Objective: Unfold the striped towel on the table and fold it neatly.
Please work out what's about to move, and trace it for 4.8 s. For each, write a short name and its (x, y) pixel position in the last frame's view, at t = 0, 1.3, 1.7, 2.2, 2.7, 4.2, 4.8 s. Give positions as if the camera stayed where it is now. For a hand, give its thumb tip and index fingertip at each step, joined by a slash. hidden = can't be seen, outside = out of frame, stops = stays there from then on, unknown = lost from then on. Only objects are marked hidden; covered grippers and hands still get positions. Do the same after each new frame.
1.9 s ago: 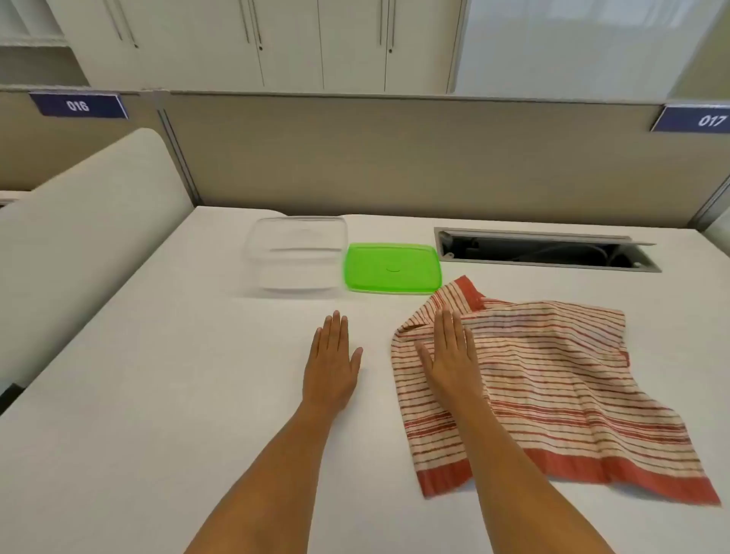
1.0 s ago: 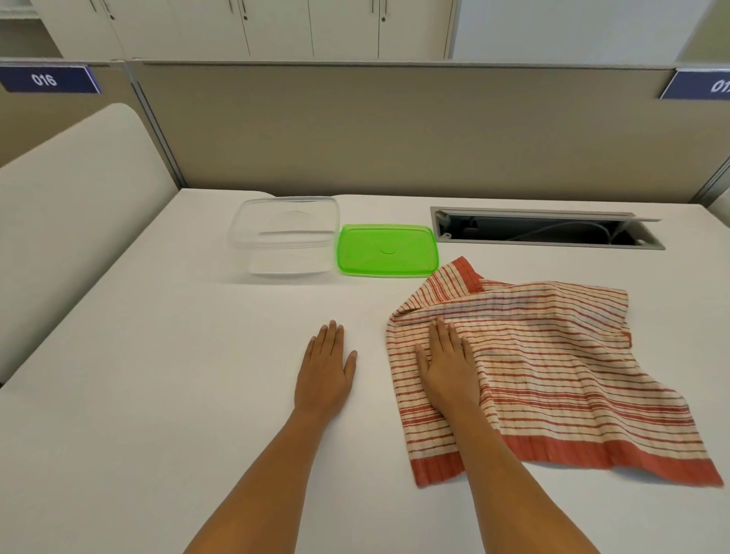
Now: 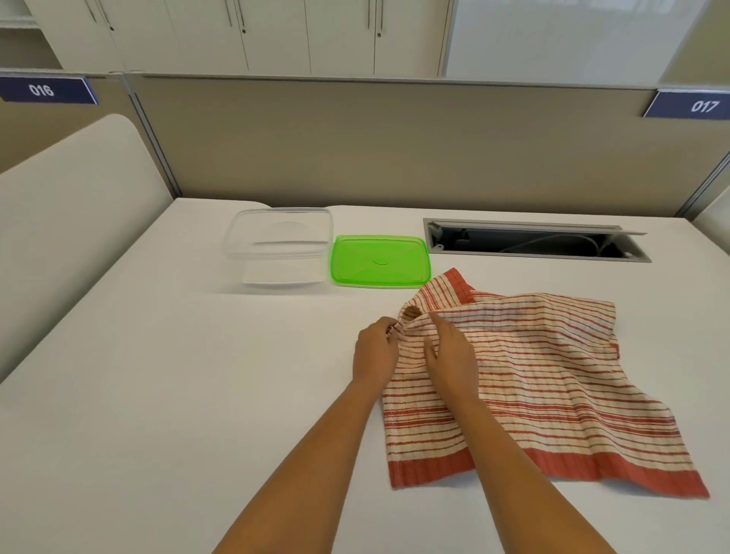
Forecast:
red and white striped towel: (530, 383) (416, 268) (406, 247) (405, 262) (400, 267) (405, 254) (428, 176)
left hand: (393, 328)/(397, 321) (312, 158)/(311, 151) (259, 136)/(268, 136) (299, 160)/(290, 160) (400, 107)/(401, 102) (402, 87)/(409, 73) (358, 198)/(357, 206)
right hand: (428, 337)/(434, 312) (543, 167)/(531, 155) (590, 151)/(583, 146) (529, 163)/(540, 159) (428, 105)/(413, 92) (415, 90)/(408, 79) outside

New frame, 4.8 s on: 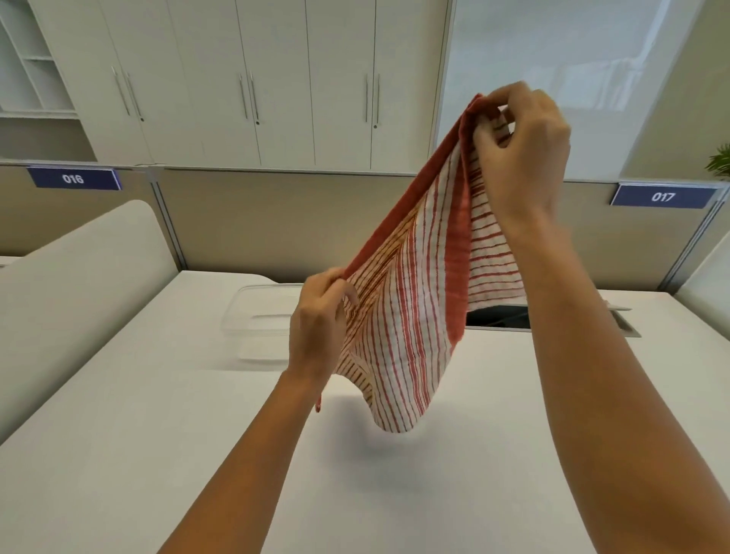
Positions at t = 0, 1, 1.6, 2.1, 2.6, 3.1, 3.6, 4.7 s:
red and white striped towel: (416, 274) (435, 270) (451, 290) (400, 309) (393, 324) (399, 433) (402, 443) (397, 436)
left hand: (353, 290)/(352, 297) (470, 306)/(453, 314) (331, 313)/(333, 314) (255, 289)/(257, 292) (265, 290)/(266, 278) (252, 491)/(278, 478) (289, 378)/(269, 381) (290, 366)/(285, 371)
right hand: (486, 109)/(487, 99) (454, 120)/(454, 111) (539, 158)/(538, 145) (550, 236)/(546, 228) (546, 277)/(546, 269) (564, 482)/(545, 476) (504, 382)/(526, 380) (498, 370)/(491, 377)

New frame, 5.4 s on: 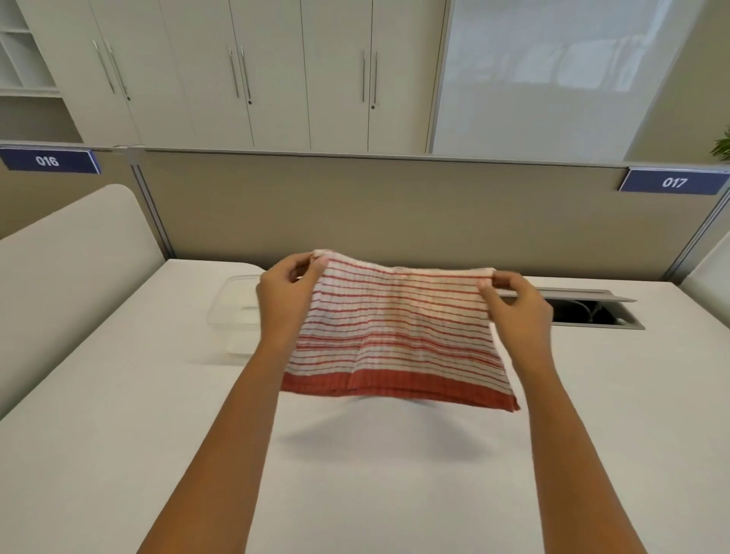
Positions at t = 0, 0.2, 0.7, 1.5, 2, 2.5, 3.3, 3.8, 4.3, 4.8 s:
red and white striped towel: (397, 331) (387, 331) (376, 342) (388, 361) (389, 304) (385, 415) (376, 414) (375, 415) (375, 421) (375, 422)
left hand: (323, 257)/(319, 254) (380, 242)/(381, 242) (386, 234)/(392, 235) (383, 247)/(391, 240) (327, 243)/(336, 244) (332, 325)/(333, 338) (331, 361)/(322, 351) (321, 418)/(309, 401) (311, 453)/(311, 421) (286, 471)/(326, 434)
right hand: (484, 280)/(483, 276) (415, 252)/(430, 248) (402, 250)/(397, 233) (396, 266)/(402, 264) (477, 292)/(481, 289) (447, 350)/(447, 349) (423, 387)/(431, 363) (423, 422)/(445, 397) (446, 450)/(439, 424) (443, 446)/(438, 432)

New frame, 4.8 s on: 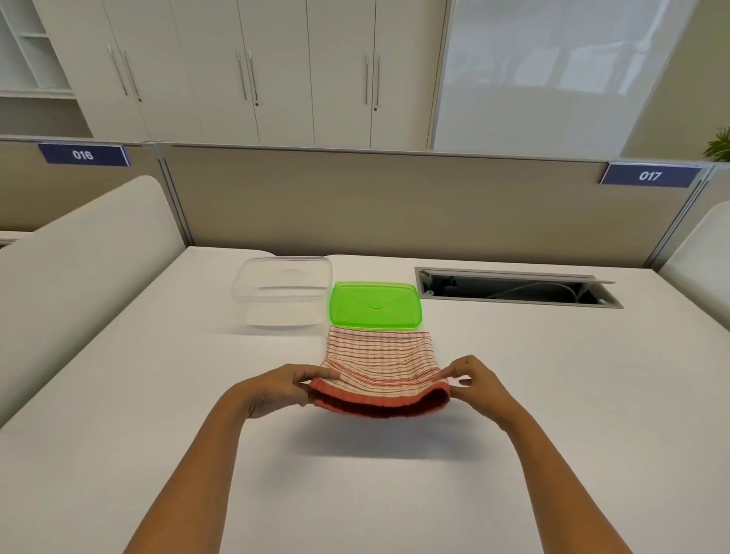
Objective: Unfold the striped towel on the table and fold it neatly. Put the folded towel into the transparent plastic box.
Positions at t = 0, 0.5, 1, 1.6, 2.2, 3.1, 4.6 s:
red and white striped towel: (380, 371) (378, 343) (383, 343) (381, 347) (379, 348) (318, 258) (286, 285)
left hand: (306, 407)/(339, 382) (333, 332)/(330, 329) (333, 318)/(333, 319) (328, 335)/(317, 329) (350, 334)/(346, 344) (269, 256)/(268, 246) (266, 279)/(266, 283)
right hand: (437, 392)/(433, 381) (433, 346)/(432, 355) (440, 340)/(436, 346) (432, 347)/(440, 341) (420, 343)/(421, 343) (378, 261)/(360, 257) (315, 269)/(312, 267)

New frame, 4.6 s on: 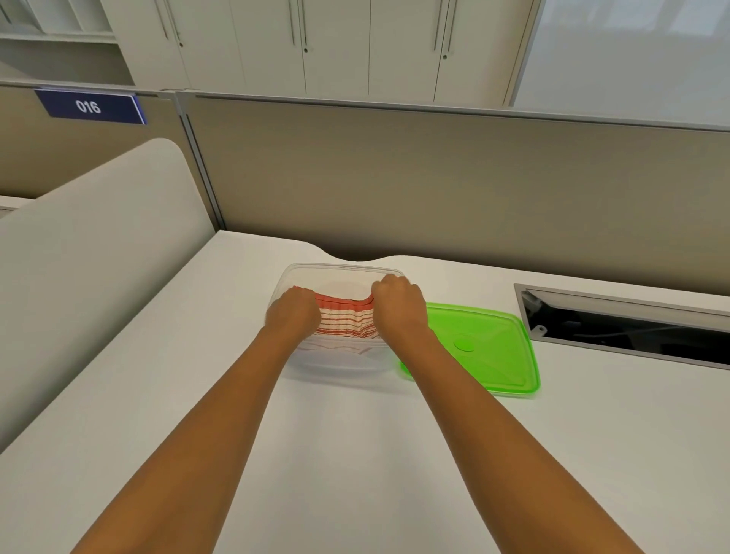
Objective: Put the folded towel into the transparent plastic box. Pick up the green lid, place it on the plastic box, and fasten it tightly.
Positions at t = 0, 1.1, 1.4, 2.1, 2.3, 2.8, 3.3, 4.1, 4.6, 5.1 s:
green plastic lid: (470, 347) (473, 355) (511, 350) (407, 295) (382, 298) (349, 303) (339, 304) stops
left hand: (314, 300)/(313, 302) (355, 342)/(360, 328) (375, 320)/(374, 303) (337, 250)/(343, 265) (311, 258)/(311, 250) (289, 272)/(282, 268) (275, 274)/(279, 274) (288, 258)/(288, 263) (290, 253)/(286, 262) (286, 250)/(287, 267)
right hand: (386, 294)/(379, 286) (502, 393)/(499, 386) (532, 323)/(538, 316) (468, 284)/(488, 258) (443, 290)/(468, 269) (397, 289)/(415, 286) (399, 286)/(408, 284) (408, 273)/(404, 275) (407, 275)/(401, 273) (401, 272)/(395, 284)

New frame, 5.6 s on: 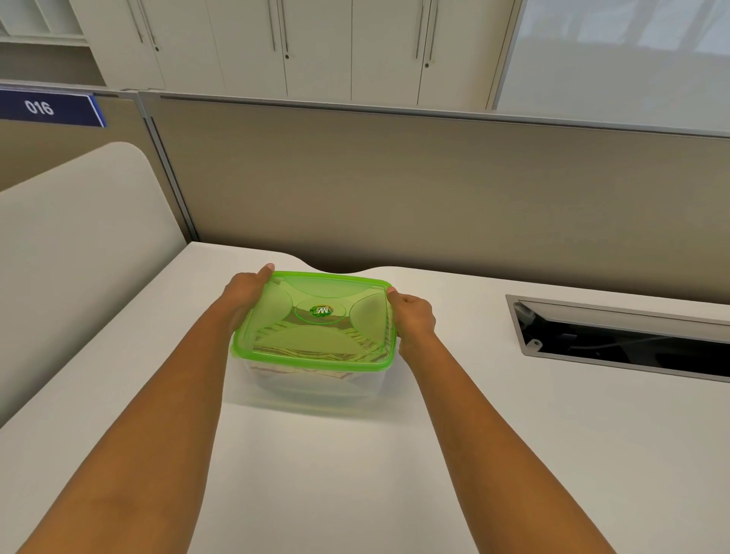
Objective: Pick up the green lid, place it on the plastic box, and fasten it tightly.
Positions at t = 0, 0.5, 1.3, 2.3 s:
left hand: (271, 262)/(271, 287) (268, 267)/(265, 284) (254, 263)/(260, 276) (227, 339)/(237, 339)
right hand: (390, 287)/(386, 297) (396, 287)/(384, 303) (399, 285)/(391, 297) (394, 363)/(392, 351)

